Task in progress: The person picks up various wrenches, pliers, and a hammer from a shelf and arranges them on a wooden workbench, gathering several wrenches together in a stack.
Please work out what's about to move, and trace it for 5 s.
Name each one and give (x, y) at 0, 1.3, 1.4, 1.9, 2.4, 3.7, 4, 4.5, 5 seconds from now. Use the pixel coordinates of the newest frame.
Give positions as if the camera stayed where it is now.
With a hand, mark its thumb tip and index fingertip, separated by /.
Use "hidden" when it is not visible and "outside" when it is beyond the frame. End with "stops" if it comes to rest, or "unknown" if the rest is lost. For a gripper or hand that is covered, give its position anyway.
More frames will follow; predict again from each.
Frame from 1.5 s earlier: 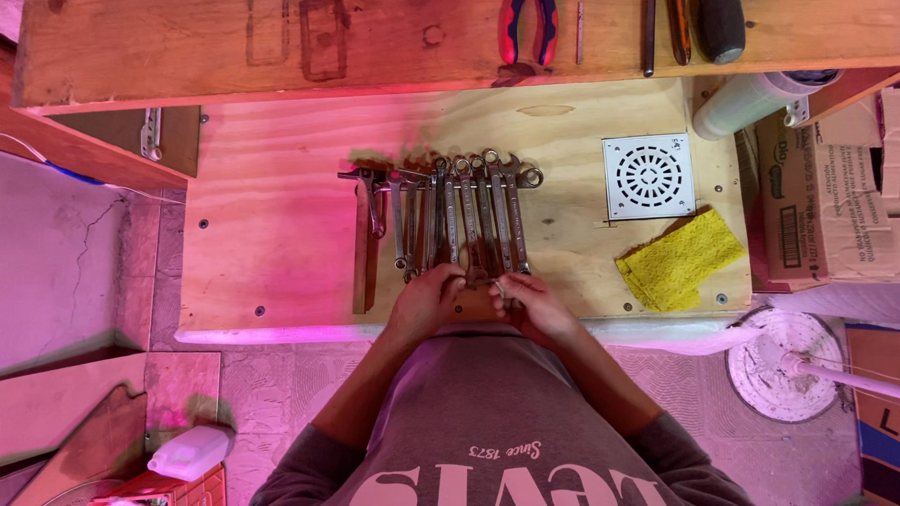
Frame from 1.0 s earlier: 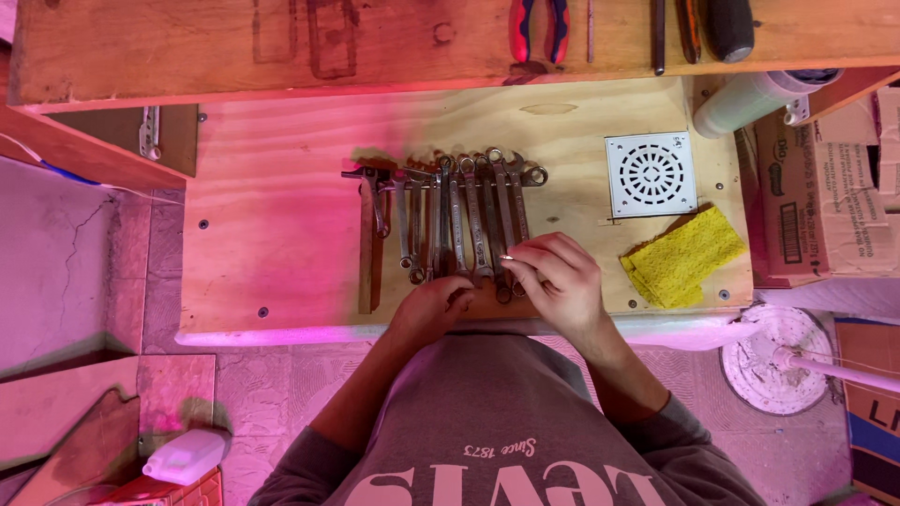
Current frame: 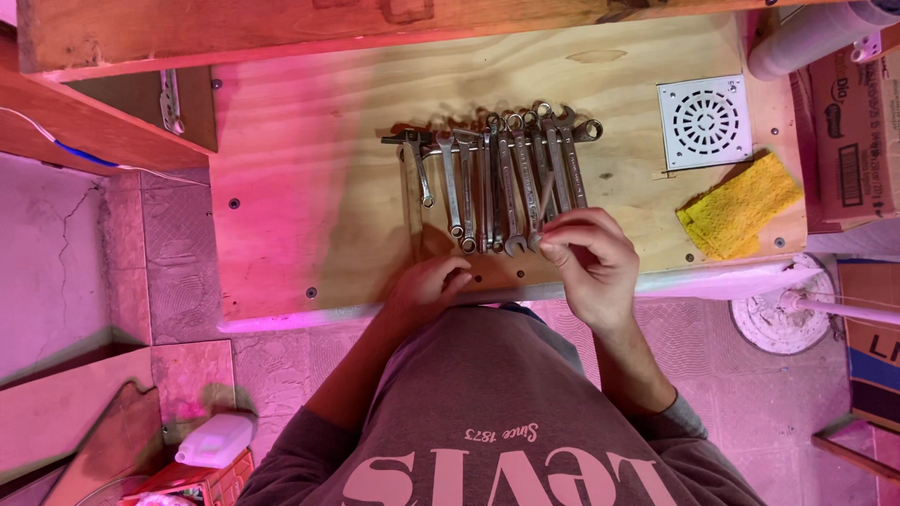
small thin metal hex key: (544, 205) (426, 232) (432, 226) (428, 202) hidden hidden hidden hidden hidden
red and blue handled pliers: outside outside outside outside outside outside outside outside (759, 89)
left hand: (468, 274)/(469, 266) (430, 239)/(438, 222) (429, 232)/(439, 215) (433, 215)/(430, 200) (434, 147)/(426, 144) (478, 262)/(477, 258) (488, 274)/(487, 272) (491, 286)/(491, 293) (500, 264)/(499, 266)
right hand: (538, 240)/(543, 239) (429, 236)/(433, 227) (436, 225)/(439, 218) (443, 221)/(448, 209) (487, 249)/(487, 241) (597, 56)/(610, 32) outside outside (770, 67)/(811, 23)

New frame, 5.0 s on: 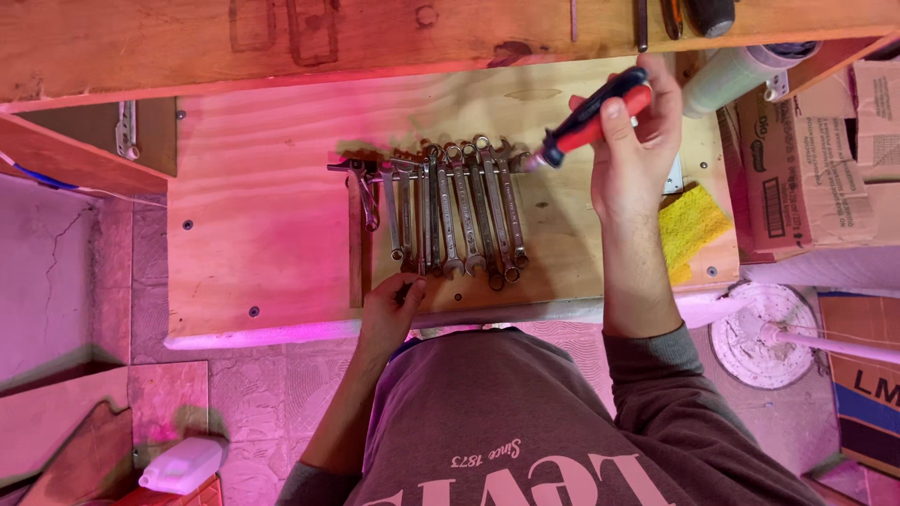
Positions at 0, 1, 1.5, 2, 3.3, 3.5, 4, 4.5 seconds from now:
red and blue handled pliers: (588, 122) (539, 142) (548, 148) stops
short thin metal rod: (574, 20) (574, 20) hidden hidden (558, 16) (565, 21) (466, 205) (442, 229)
left hand: (422, 283)/(425, 285) (377, 296)/(381, 299) (373, 295)/(377, 295) (371, 288)/(376, 286) (393, 263)/(390, 256) (391, 258)/(390, 253) (395, 231)/(416, 229) (416, 234)/(417, 224)
right hand: (610, 104)/(645, 66) (532, 122)/(547, 101) (549, 136)/(567, 131) (563, 154)/(585, 155) (574, 30)/(532, 82) (573, 44)/(548, 71) (489, 214)/(488, 222) (466, 236)/(463, 245)

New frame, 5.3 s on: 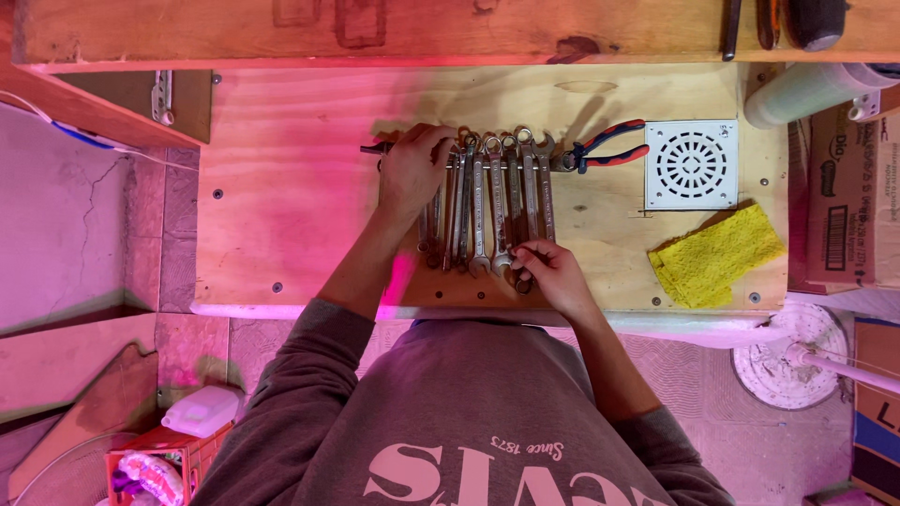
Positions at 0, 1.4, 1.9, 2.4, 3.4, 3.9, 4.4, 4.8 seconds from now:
chrome socket extension bar: outside outside outside outside outside outside (413, 238) (394, 192)
left hand: (451, 137)/(456, 132) (476, 136)/(480, 135) (437, 155)/(447, 147) (392, 258)/(396, 251) (345, 284)/(351, 275) (376, 266)/(383, 258) (424, 253)/(420, 232) (405, 203)/(395, 190)
right hand: (518, 251)/(513, 252) (513, 271)/(509, 271) (475, 266)/(471, 268) (441, 214)/(435, 206) outside (519, 2)/outside (414, 247)/(413, 228) (441, 255)/(435, 242)

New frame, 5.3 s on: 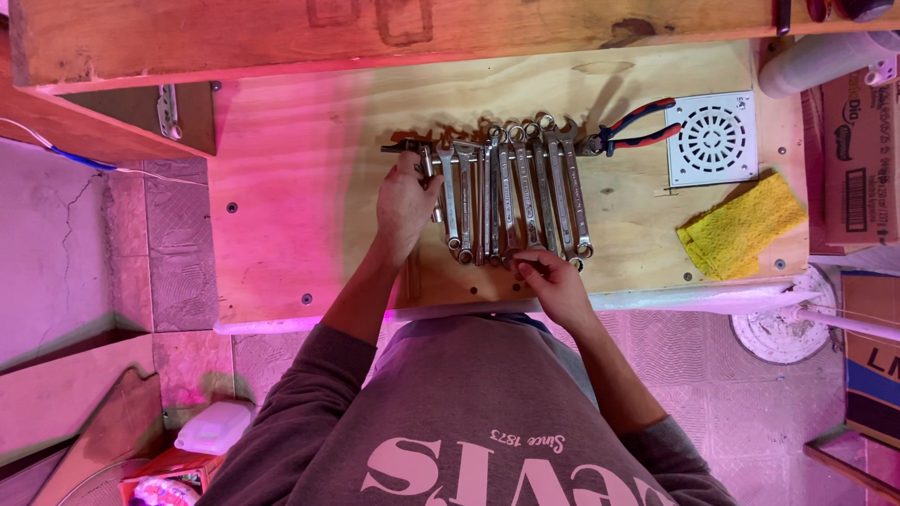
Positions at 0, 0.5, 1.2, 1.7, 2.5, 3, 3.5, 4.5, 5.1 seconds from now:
long dark pipe wrench: (799, 13) (799, 13) outside outside (622, 124) (448, 242) (439, 203) stops
left hand: (442, 181)/(420, 164) (437, 186)/(419, 167) (466, 240)/(463, 232) (495, 249)/(493, 243) (525, 267)/(510, 233) (458, 233)/(442, 212) (447, 186)/(414, 162) (441, 235)/(420, 204) (429, 235)/(410, 201)
right hand: (519, 265)/(512, 254) (565, 222)/(555, 217) (784, 29)/(746, 36) (728, 121)/(703, 103) (595, 278)/(590, 258) (478, 330)/(483, 268) (440, 299)/(450, 241) (485, 294)/(483, 272) (679, 124)/(679, 109)

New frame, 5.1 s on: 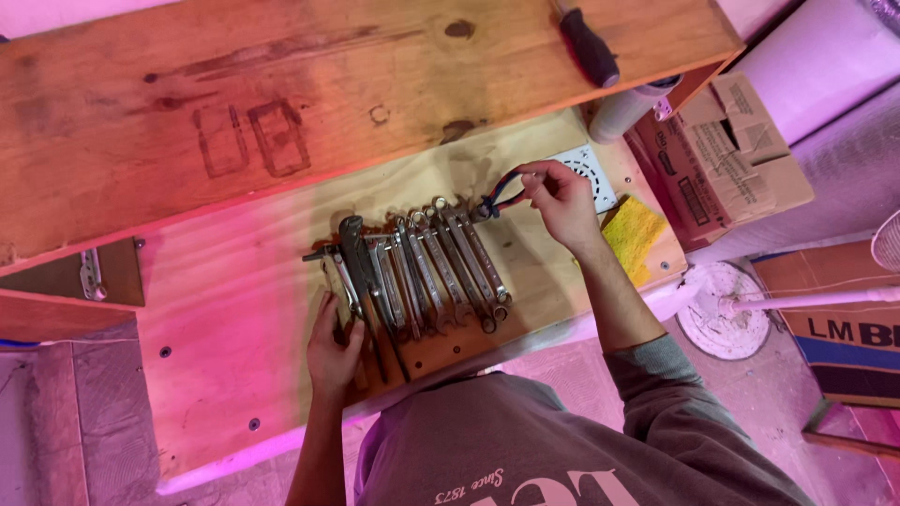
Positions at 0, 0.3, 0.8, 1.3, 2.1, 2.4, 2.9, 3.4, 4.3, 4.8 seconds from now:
black handled screwdriver: (577, 25) (578, 27) (573, 32) (533, 223) (482, 292) (443, 363) (383, 343) (391, 309) (397, 309) (391, 318)
left hand: (362, 321)/(338, 296) (352, 320)/(334, 298) (343, 311)/(319, 301) (431, 314)/(425, 299) (412, 345)/(427, 343) (417, 353)/(422, 342) (353, 264)/(337, 251) (376, 238)/(365, 226) (380, 222)/(372, 213) (372, 234)/(371, 214)
right hand: (525, 178)/(520, 168) (578, 69)/(580, 55) (582, 59)/(592, 34) (512, 265)/(511, 255) (511, 264)/(520, 235) (438, 400)/(432, 346) (386, 381)/(387, 358) (409, 373)/(396, 350) (407, 365)/(397, 350) (402, 374)/(388, 361)

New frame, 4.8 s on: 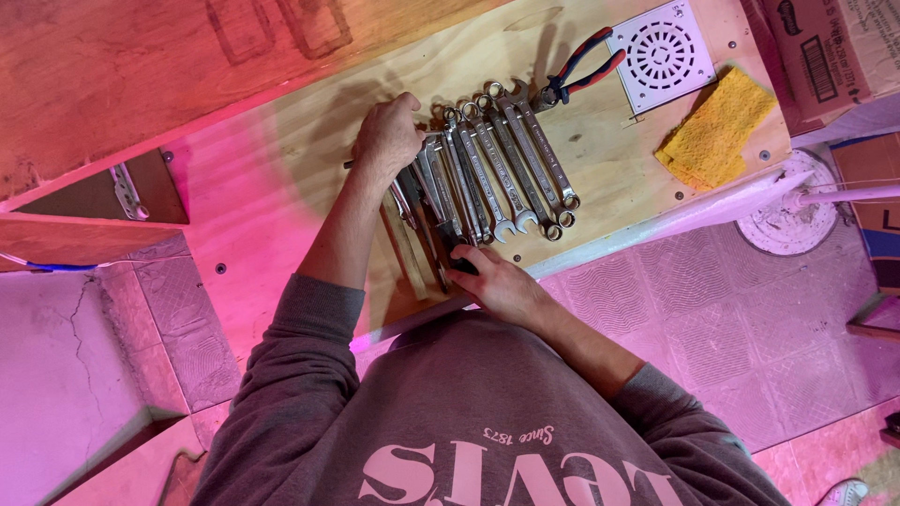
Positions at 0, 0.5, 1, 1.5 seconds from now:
black handled screwdriver: (449, 229) (463, 214) stops
left hand: (420, 134)/(416, 108) (432, 125)/(428, 102) (406, 153)/(395, 139) (426, 217)/(424, 209)
right hand: (466, 287)/(450, 275) (471, 274)/(459, 260) (485, 283)/(485, 242) (551, 229)/(553, 208)

